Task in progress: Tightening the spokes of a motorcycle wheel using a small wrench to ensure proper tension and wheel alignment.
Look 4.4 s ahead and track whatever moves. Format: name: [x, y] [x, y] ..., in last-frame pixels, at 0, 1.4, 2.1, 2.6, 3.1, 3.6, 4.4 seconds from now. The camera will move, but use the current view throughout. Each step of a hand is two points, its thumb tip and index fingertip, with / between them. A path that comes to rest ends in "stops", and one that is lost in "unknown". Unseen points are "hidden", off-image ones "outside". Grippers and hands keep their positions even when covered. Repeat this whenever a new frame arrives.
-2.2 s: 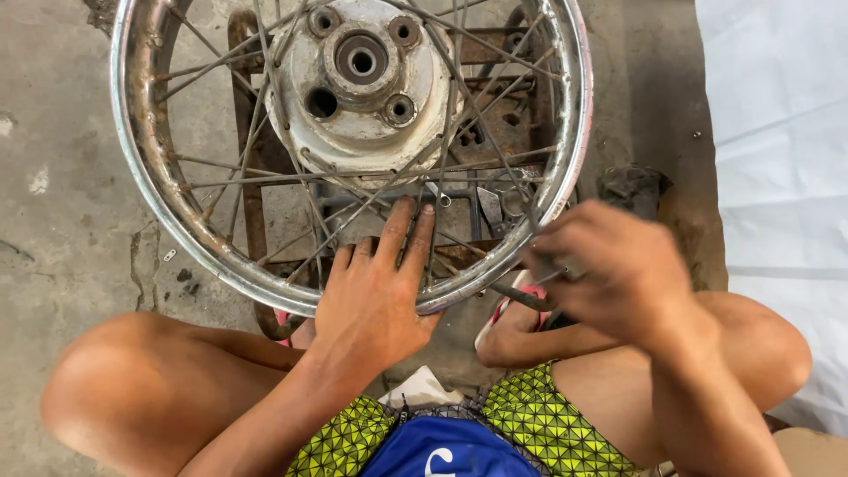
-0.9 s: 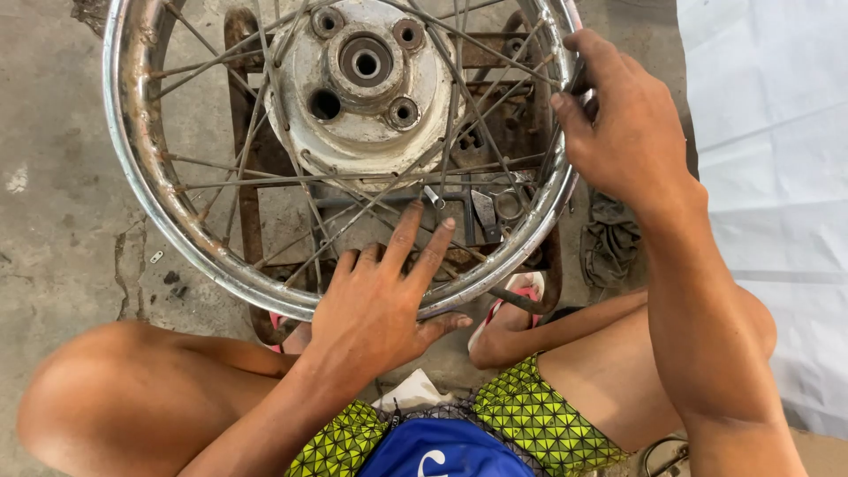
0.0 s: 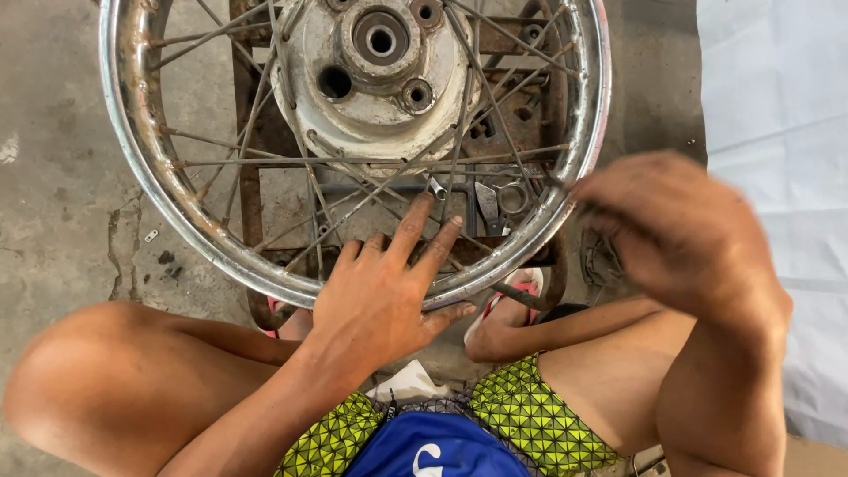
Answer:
slim metal spoke wrench: [578, 200] [584, 114] [634, 182] [629, 156] [630, 152] [616, 165] [605, 168]
spoked motorcycle wheel: [368, 60] [365, 60] [366, 61] [373, 60] [369, 68] [390, 68] [374, 56]
left hand: [462, 307]/[450, 217] [465, 310]/[450, 220] [486, 273]/[466, 204] [553, 166]/[545, 179] [525, 172]/[530, 182] [532, 248]/[520, 183] [437, 301]/[435, 204]
right hand: [604, 207]/[579, 194] [615, 74]/[594, 37] [669, 167]/[680, 121] [641, 118]/[653, 86] [643, 129]/[651, 95] [655, 143]/[651, 109] [660, 144]/[659, 126]

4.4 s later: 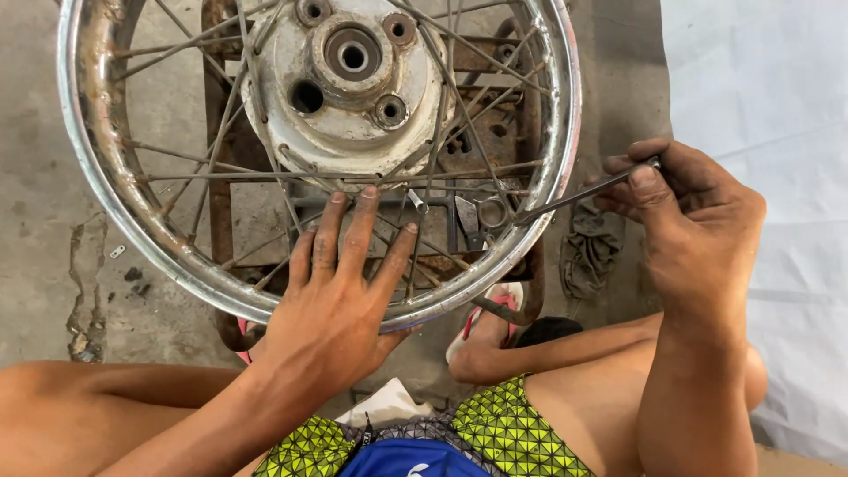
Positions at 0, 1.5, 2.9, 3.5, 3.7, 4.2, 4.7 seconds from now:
slim metal spoke wrench: [583, 193] [504, 243] [569, 197] [531, 250] [591, 196] [572, 190] [542, 235]
left hand: [412, 328]/[408, 228] [389, 314]/[404, 218] [384, 308]/[401, 219] [385, 307]/[405, 218] [384, 311]/[401, 218] [388, 313]/[402, 217] [374, 294]/[400, 217]
right hand: [639, 171]/[638, 151] [490, 292]/[490, 274] [615, 192]/[610, 170] [525, 291]/[523, 277] [628, 197]/[640, 172] [619, 181]/[612, 166] [538, 258]/[552, 229]

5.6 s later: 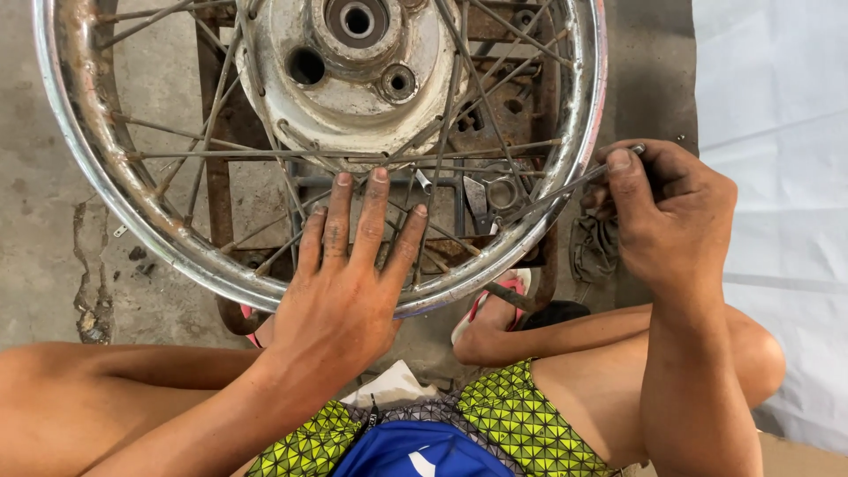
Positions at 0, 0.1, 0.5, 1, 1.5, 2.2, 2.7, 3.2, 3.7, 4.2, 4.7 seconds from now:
slim metal spoke wrench: [572, 186] [573, 183] [571, 187] [567, 180] [554, 215] [508, 244] [515, 243] [511, 253] [614, 192] [583, 188] [586, 210]
spoked motorcycle wheel: [344, 45] [343, 44] [344, 49] [344, 47] [346, 47] [361, 41] [363, 47] [361, 46] [363, 44] [356, 61] [364, 94]
left hand: [397, 299]/[416, 205] [398, 299]/[417, 206] [400, 299]/[416, 207] [402, 297]/[418, 207] [392, 285]/[420, 208] [412, 314]/[395, 187] [412, 316]/[398, 187] [404, 313]/[397, 190] [416, 321]/[404, 187] [414, 311]/[399, 187] [399, 282]/[403, 197]
right hand: [620, 157]/[609, 157] [618, 156]/[607, 156] [615, 160]/[603, 160] [608, 144]/[599, 158] [573, 215]/[579, 199] [426, 327]/[436, 305] [447, 347]/[455, 320] [456, 318]/[452, 305] [667, 167]/[656, 155] [654, 144]/[633, 139] [647, 174]/[634, 165]

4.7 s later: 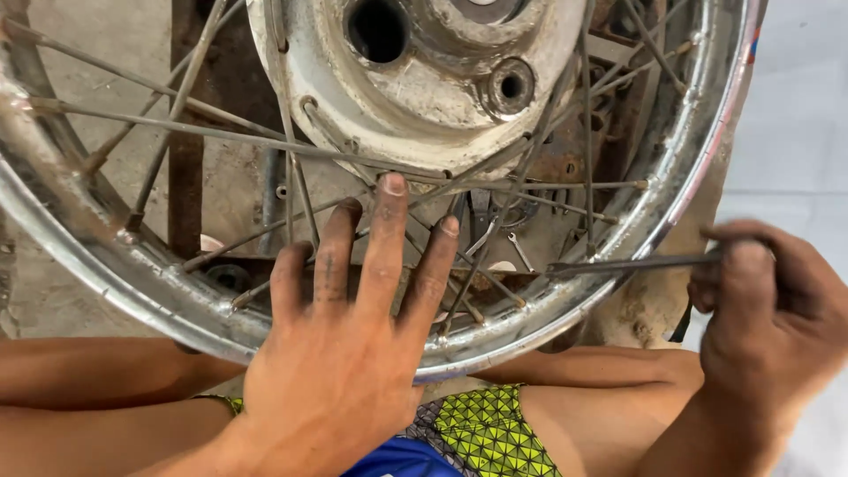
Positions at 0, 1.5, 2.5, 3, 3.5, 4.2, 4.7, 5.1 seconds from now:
slim metal spoke wrench: [645, 262] [641, 264] [625, 299] [629, 382] [640, 266] [634, 257] [635, 265] [625, 245]
spoked motorcycle wheel: [417, 33] [427, 16] [420, 8] [411, 10] [417, 1] stops
left hand: [411, 324]/[446, 217] [419, 317]/[461, 212] [410, 322]/[451, 204] [473, 330]/[452, 199] [413, 332]/[462, 198] [417, 322]/[461, 202] [431, 322]/[472, 205] [421, 329]/[470, 206]
right hand: [744, 248]/[725, 228] [711, 252]/[682, 245] [661, 300]/[664, 294] [675, 476]/[659, 418] [702, 251]/[683, 248] [681, 241]/[665, 232] [676, 257]/[673, 245] [653, 233]/[694, 182]

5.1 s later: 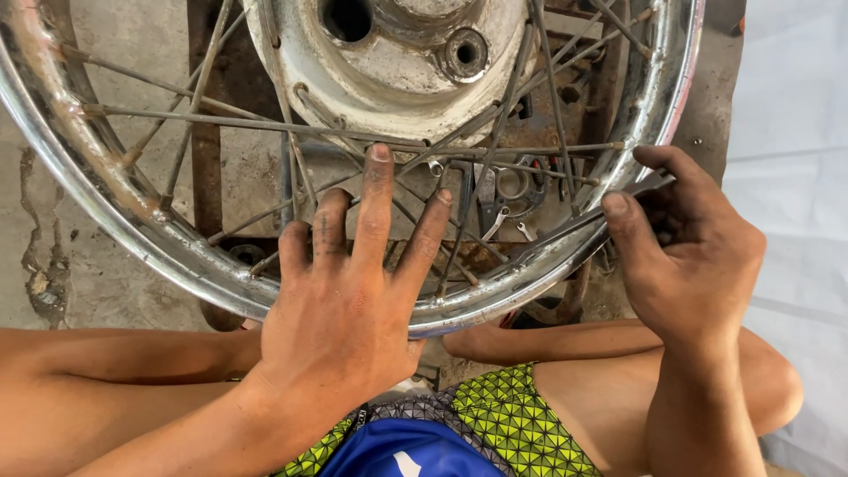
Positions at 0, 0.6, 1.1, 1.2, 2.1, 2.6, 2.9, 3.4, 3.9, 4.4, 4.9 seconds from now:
slim metal spoke wrench: [590, 219] [552, 329] [645, 270] [626, 240] [589, 241] [550, 326] [518, 317] [684, 296] [714, 191] [684, 175] [668, 218]
spoked motorcycle wheel: [378, 27] [380, 23] [380, 12] [376, 11] [389, 1] outside outside [415, 3] outside outside outside
left hand: [413, 313]/[438, 192] [449, 311]/[439, 193] [422, 308]/[437, 190] [425, 307]/[433, 186] [411, 317]/[437, 186] [410, 322]/[438, 186] [392, 307]/[441, 186] [402, 347]/[452, 217] [475, 303]/[496, 194] [470, 340]/[451, 212] [462, 326]/[406, 224]
right hand: [612, 203]/[642, 153] [548, 367]/[580, 364] [733, 272]/[731, 232] [691, 231]/[704, 196] [647, 216]/[648, 203] [540, 366]/[564, 356] [482, 405]/[492, 376] [776, 317]/[724, 299] [800, 168]/[799, 127] [748, 132]/[752, 93] [711, 205]/[707, 212]

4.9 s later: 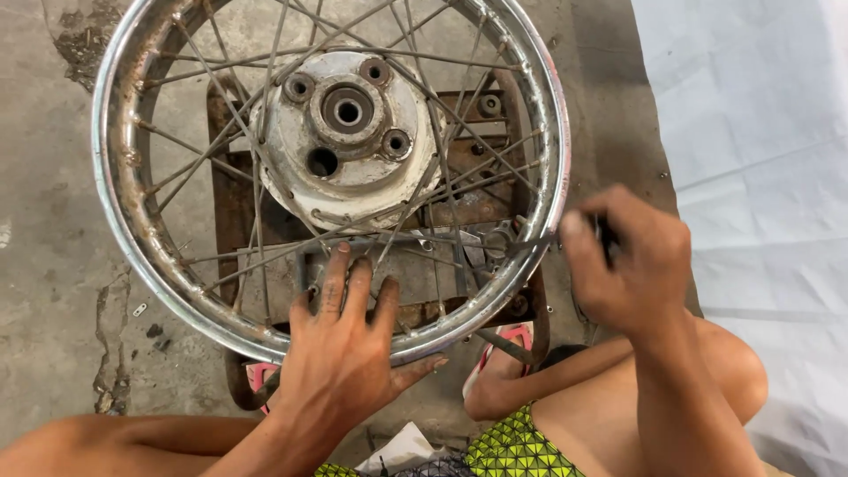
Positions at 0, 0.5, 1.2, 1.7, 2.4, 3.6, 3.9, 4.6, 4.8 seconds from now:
slim metal spoke wrench: [550, 237] [553, 317] [565, 215] [539, 196] [548, 282] [556, 218] [557, 218] [542, 197] [540, 203]
right hand: [573, 222]/[574, 226] [551, 325]/[564, 318] [588, 198]/[589, 184] [558, 160]/[561, 132] [549, 295]/[541, 281] [573, 201]/[580, 178] [571, 200]/[581, 196] [552, 167]/[573, 118] [553, 169]/[558, 141]

